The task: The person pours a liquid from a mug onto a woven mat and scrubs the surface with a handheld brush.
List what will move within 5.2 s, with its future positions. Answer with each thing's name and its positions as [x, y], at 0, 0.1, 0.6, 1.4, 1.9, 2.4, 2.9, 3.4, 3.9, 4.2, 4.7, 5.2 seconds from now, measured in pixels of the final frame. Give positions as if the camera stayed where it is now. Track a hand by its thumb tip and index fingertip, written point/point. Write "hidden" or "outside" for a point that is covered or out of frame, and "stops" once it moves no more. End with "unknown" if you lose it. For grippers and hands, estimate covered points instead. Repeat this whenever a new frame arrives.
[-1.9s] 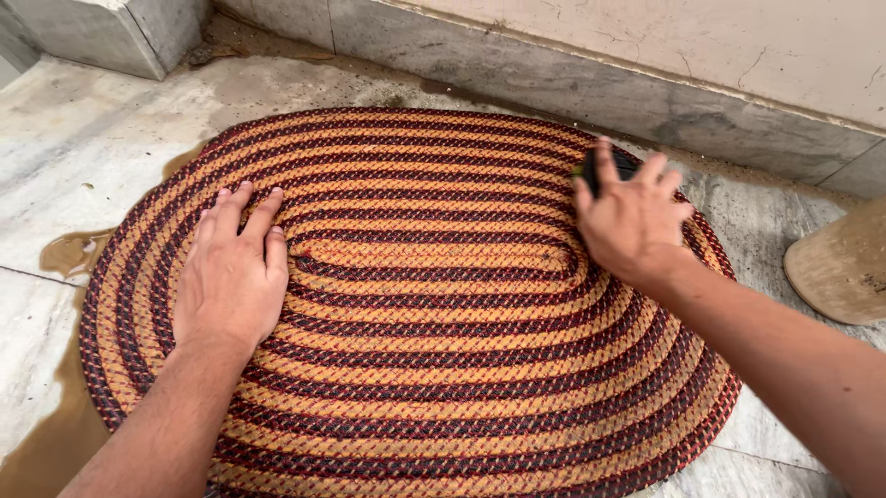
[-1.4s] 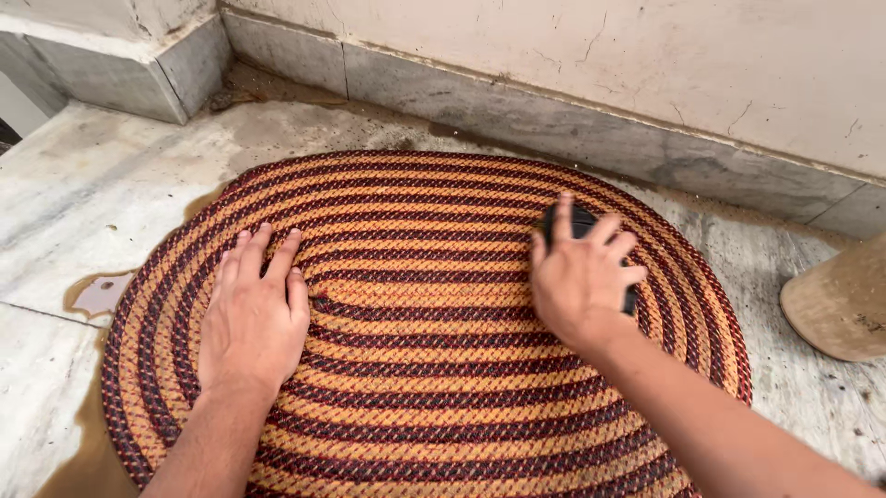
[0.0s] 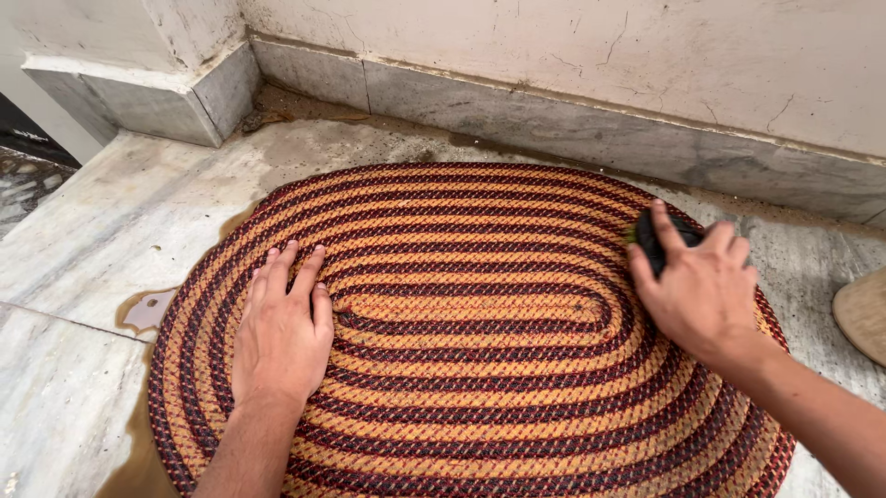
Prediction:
black scrub brush: [678, 260] [693, 258] [569, 295] [385, 282] [563, 251] [689, 233] [635, 244] [506, 280] [473, 315] [597, 275] [684, 252] [403, 346]
right hand: [632, 250]/[656, 206] [645, 251]/[674, 205] [524, 275]/[561, 228] [335, 284]/[359, 218] [520, 240]/[540, 193] [642, 217]/[665, 178] [586, 222]/[603, 185] [454, 263]/[465, 218] [418, 307]/[428, 249] [546, 259]/[559, 215] [624, 227]/[647, 191] [344, 338]/[352, 273]

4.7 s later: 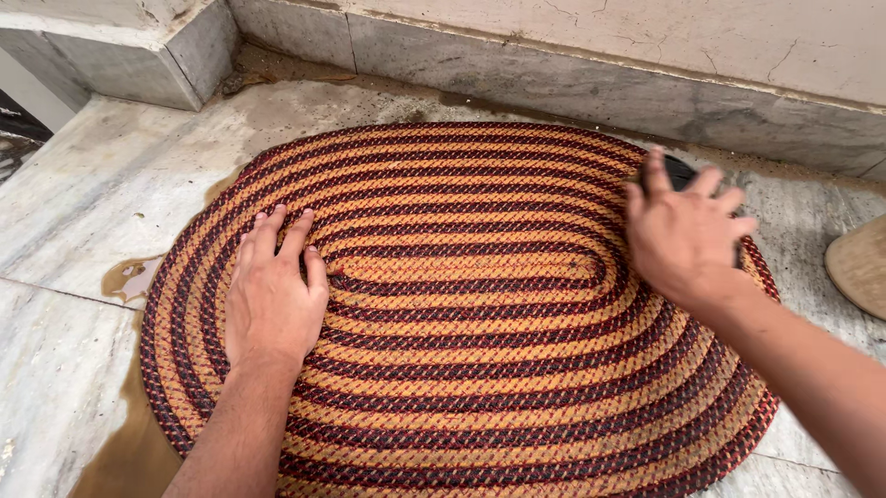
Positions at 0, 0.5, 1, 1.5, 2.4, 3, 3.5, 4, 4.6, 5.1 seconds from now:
black scrub brush: [684, 208] [400, 309] [529, 253] [707, 237] [501, 300] [706, 244] [480, 278] [506, 319] [714, 261] [464, 234]
right hand: [623, 184]/[646, 147] [339, 303]/[344, 236] [477, 247]/[487, 193] [649, 211]/[671, 170] [445, 295]/[451, 231] [653, 227]/[672, 184] [429, 271]/[446, 211] [452, 317]/[455, 251] [653, 245]/[669, 196] [409, 229]/[427, 173]

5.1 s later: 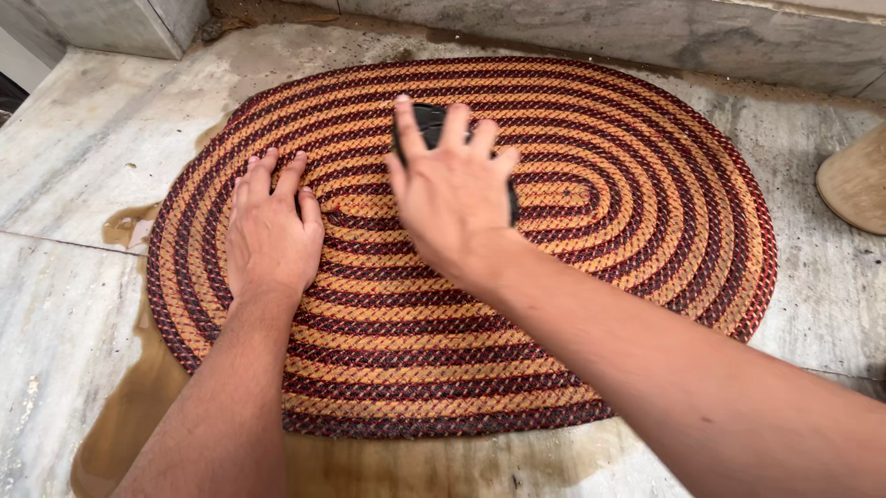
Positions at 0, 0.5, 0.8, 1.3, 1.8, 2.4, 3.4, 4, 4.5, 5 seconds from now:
black scrub brush: [450, 163] [471, 213] [622, 184] [508, 165] [430, 260] [692, 188] [406, 277] [662, 218] [495, 228] [494, 325]
right hand: [394, 159]/[410, 103] [419, 216]/[421, 155] [567, 178]/[579, 122] [461, 163]/[475, 105] [374, 268]/[367, 190] [635, 176]/[650, 120] [346, 280]/[337, 203] [607, 216]/[609, 151] [441, 231]/[453, 157] [445, 339]/[419, 255]

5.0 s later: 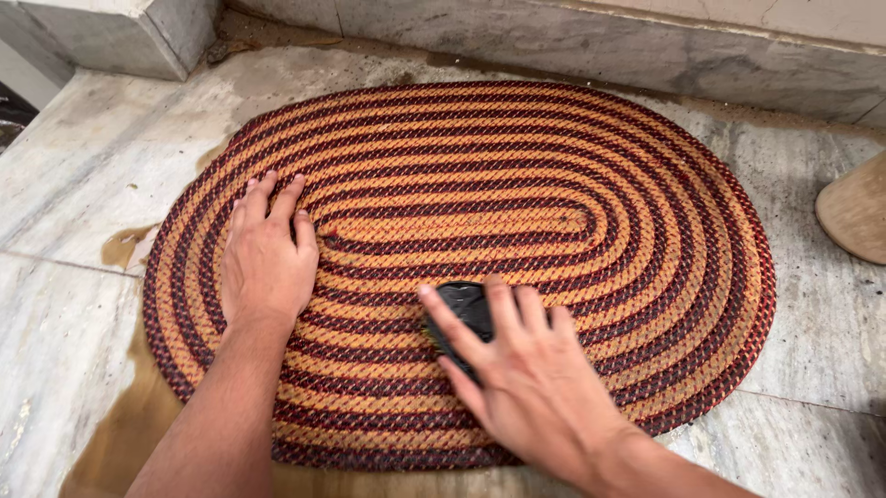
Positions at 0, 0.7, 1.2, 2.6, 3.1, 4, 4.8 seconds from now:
black scrub brush: [493, 349] [657, 214] [451, 212] [529, 97] [493, 124] [201, 195] [440, 96]
left hand: [301, 211]/[294, 175] [302, 212]/[294, 175] [302, 215]/[293, 176] [569, 134]/[568, 60] [531, 137]/[495, 76] [243, 193]/[192, 152] [478, 100]/[435, 55]
right hand: [444, 361]/[420, 277] [597, 197]/[619, 143] [447, 166]/[495, 124] [562, 204]/[586, 146] [568, 188]/[581, 150] [571, 185]/[583, 151] [559, 185]/[579, 131]

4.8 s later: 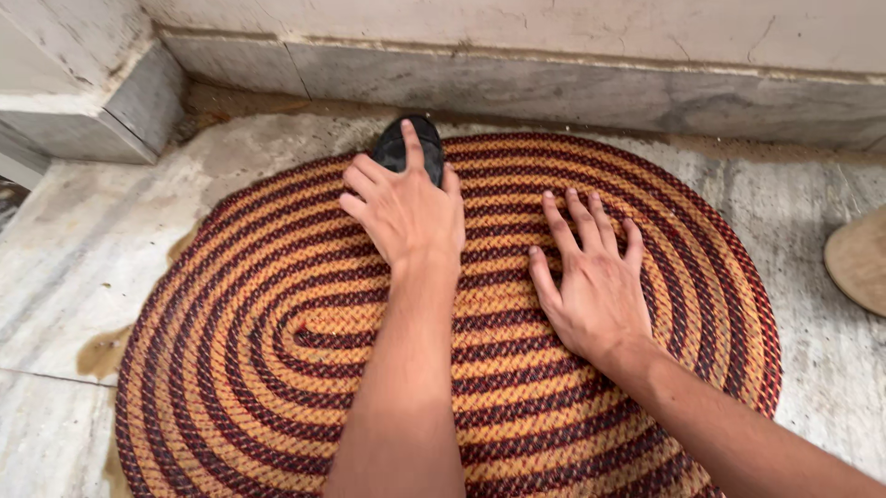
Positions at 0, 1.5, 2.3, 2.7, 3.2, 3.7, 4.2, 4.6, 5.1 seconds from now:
black scrub brush: [407, 166] [267, 240] [343, 231] [455, 231] [337, 260] [249, 283] [390, 249] [288, 277] [285, 262]
left hand: [446, 168]/[399, 125] [312, 228]/[261, 197] [384, 220]/[323, 191] [502, 215]/[447, 182] [379, 258]/[333, 220] [301, 267]/[240, 239] [438, 239]/[389, 200] [337, 272]/[288, 233] [334, 250]/[280, 217]
right hand: [535, 253]/[555, 193] [491, 194]/[493, 152] stops

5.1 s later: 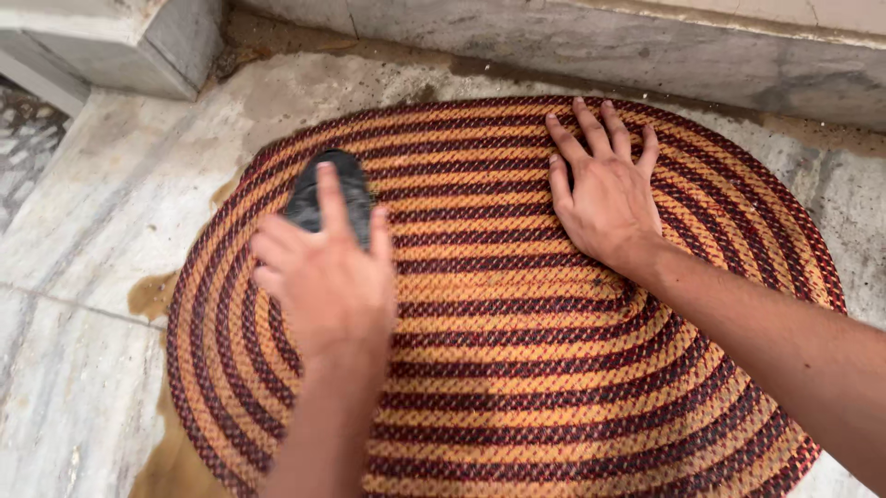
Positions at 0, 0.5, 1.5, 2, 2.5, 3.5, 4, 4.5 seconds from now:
black scrub brush: [327, 219] [474, 197] [289, 217] [458, 208] [338, 198] [457, 161] [518, 185] [379, 190]
left hand: [378, 211]/[323, 169] [521, 205]/[479, 146] [343, 206]/[290, 173] [503, 213]/[466, 153] [388, 187]/[340, 146] [501, 168]/[459, 110] [561, 195]/[524, 132] [424, 199]/[385, 141]
right hand: [555, 165]/[554, 118] [557, 165]/[557, 121] [558, 166]/[561, 120] [551, 163]/[555, 119] [561, 158]/[570, 111] [565, 168]/[589, 128] [580, 186]/[589, 136] [578, 188]/[588, 139]

